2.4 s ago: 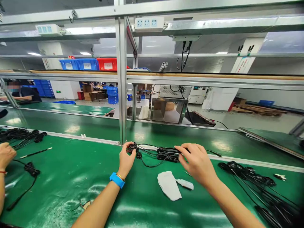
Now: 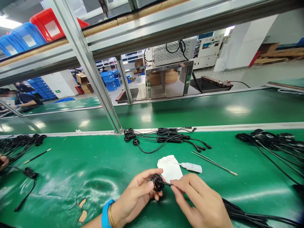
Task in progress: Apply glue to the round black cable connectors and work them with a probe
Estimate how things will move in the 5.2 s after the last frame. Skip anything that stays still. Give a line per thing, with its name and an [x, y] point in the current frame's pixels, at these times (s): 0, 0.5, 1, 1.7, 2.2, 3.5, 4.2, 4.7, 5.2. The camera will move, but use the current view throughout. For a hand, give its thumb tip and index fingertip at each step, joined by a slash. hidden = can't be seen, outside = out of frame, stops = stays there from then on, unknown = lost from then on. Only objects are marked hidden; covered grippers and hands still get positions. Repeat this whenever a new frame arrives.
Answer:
round black connector with cable: [157, 182] [157, 183] [160, 184] [159, 183] [157, 185] [160, 185] [157, 187] [159, 190] [160, 189]
left hand: [155, 183]/[161, 171] [158, 186]/[161, 172] [159, 186]/[163, 173] [160, 185]/[164, 172] [164, 190]/[162, 176] [166, 193]/[163, 176] [164, 194]/[160, 179] [164, 197]/[164, 185] [163, 194]/[162, 183]
right hand: [178, 186]/[172, 184] [176, 192]/[170, 190] [176, 189]/[170, 191] [174, 192]/[168, 194] [170, 193]/[166, 196] [171, 189]/[167, 190] [168, 194]/[166, 198] [167, 197]/[165, 201] [190, 168]/[186, 164]

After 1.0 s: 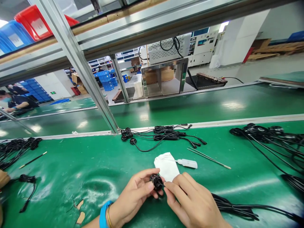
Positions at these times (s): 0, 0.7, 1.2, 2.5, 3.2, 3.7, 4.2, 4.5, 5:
round black connector with cable: [156, 182] [156, 181] [152, 183] [154, 183] [152, 185] [154, 188] [154, 187] [153, 188] [151, 180]
small white glue bottle: [188, 163] [188, 163] [188, 163] [188, 163] [188, 163] [188, 163] [188, 162] [190, 153] [188, 156]
left hand: [155, 184]/[159, 171] [155, 183]/[160, 170] [160, 187]/[158, 174] [161, 191]/[159, 174] [159, 191]/[156, 177] [159, 195]/[160, 182] [158, 191]/[158, 180] [159, 191]/[158, 180] [156, 186]/[154, 175]
right hand: [171, 186]/[165, 188] [169, 189]/[164, 192] [165, 190]/[162, 193] [166, 186]/[162, 188] [164, 191]/[162, 195] [162, 194]/[161, 198] [185, 165]/[182, 161] [183, 152]/[181, 152] [179, 158]/[180, 155]

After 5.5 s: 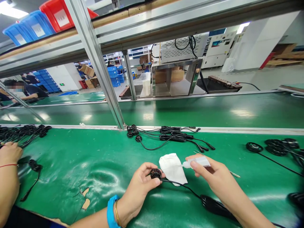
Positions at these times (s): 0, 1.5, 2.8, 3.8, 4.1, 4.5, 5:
round black connector with cable: [156, 175] [156, 175] [156, 177] [158, 181] [157, 184] [157, 185] [157, 176]
small white glue bottle: [198, 163] [195, 175] [190, 166] stops
left hand: [163, 179]/[157, 169] [163, 179]/[157, 170] [164, 182]/[158, 172] [166, 186]/[162, 176] [162, 191]/[160, 179] [160, 193]/[161, 180] [162, 182]/[158, 168]
right hand: [190, 161]/[186, 162] [186, 175]/[184, 173] [184, 169]/[183, 162] [172, 187]/[168, 189] [171, 190]/[168, 193] [170, 191]/[171, 194] [176, 178]/[174, 182]

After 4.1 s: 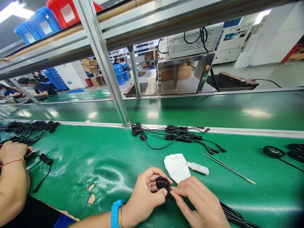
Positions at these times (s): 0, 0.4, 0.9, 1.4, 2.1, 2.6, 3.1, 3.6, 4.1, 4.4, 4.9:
round black connector with cable: [163, 185] [162, 186] [160, 175] [162, 177] [163, 181] [161, 180] [163, 182] stops
thin metal tweezer-like probe: [229, 168] [229, 168] [229, 168] [218, 157] [186, 194] [195, 185] [187, 187] [191, 183] [193, 189] [187, 189] [213, 156]
left hand: [167, 193]/[166, 180] [165, 194]/[166, 181] [168, 183]/[164, 168] [171, 188]/[169, 175] [170, 191]/[173, 183] [170, 190]/[173, 182] [171, 194]/[176, 187] [170, 194]/[176, 185] [169, 194]/[175, 187] [170, 194]/[175, 188] [169, 194]/[172, 184]
right hand: [177, 192]/[174, 195] [176, 193]/[177, 197] [184, 180]/[181, 185] [219, 166]/[221, 169] [177, 189]/[172, 188] [182, 184]/[179, 184] [178, 188]/[172, 189] [182, 184]/[177, 185] [180, 189]/[177, 188] [175, 188]/[170, 188] [220, 161]/[217, 160]

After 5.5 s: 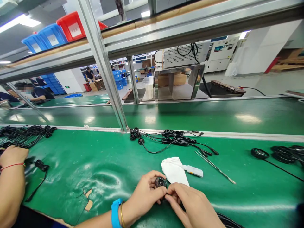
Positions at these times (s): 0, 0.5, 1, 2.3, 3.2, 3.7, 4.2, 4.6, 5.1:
round black connector with cable: [161, 183] [163, 181] [163, 181] [159, 212] [159, 215] stops
round black connector with cable: [141, 141] [141, 141] [141, 141] [141, 141] [139, 150] [139, 148] [156, 168] [155, 168] [158, 170]
left hand: [169, 191]/[167, 181] [171, 190]/[168, 172] [160, 177]/[166, 176] [139, 153]/[143, 147] [141, 153]/[141, 149] [141, 152]/[138, 143] [158, 176]/[159, 162] [161, 179]/[158, 163] [160, 177]/[161, 163]
right hand: [169, 197]/[169, 199] [174, 191]/[173, 194] [173, 191]/[172, 194] [170, 200]/[170, 205] [195, 140]/[190, 137] [215, 138]/[212, 132] unknown

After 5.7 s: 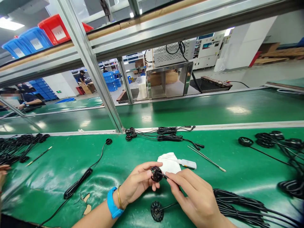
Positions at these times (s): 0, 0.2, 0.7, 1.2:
left hand: [153, 173]/[161, 165] [153, 173]/[165, 171] stops

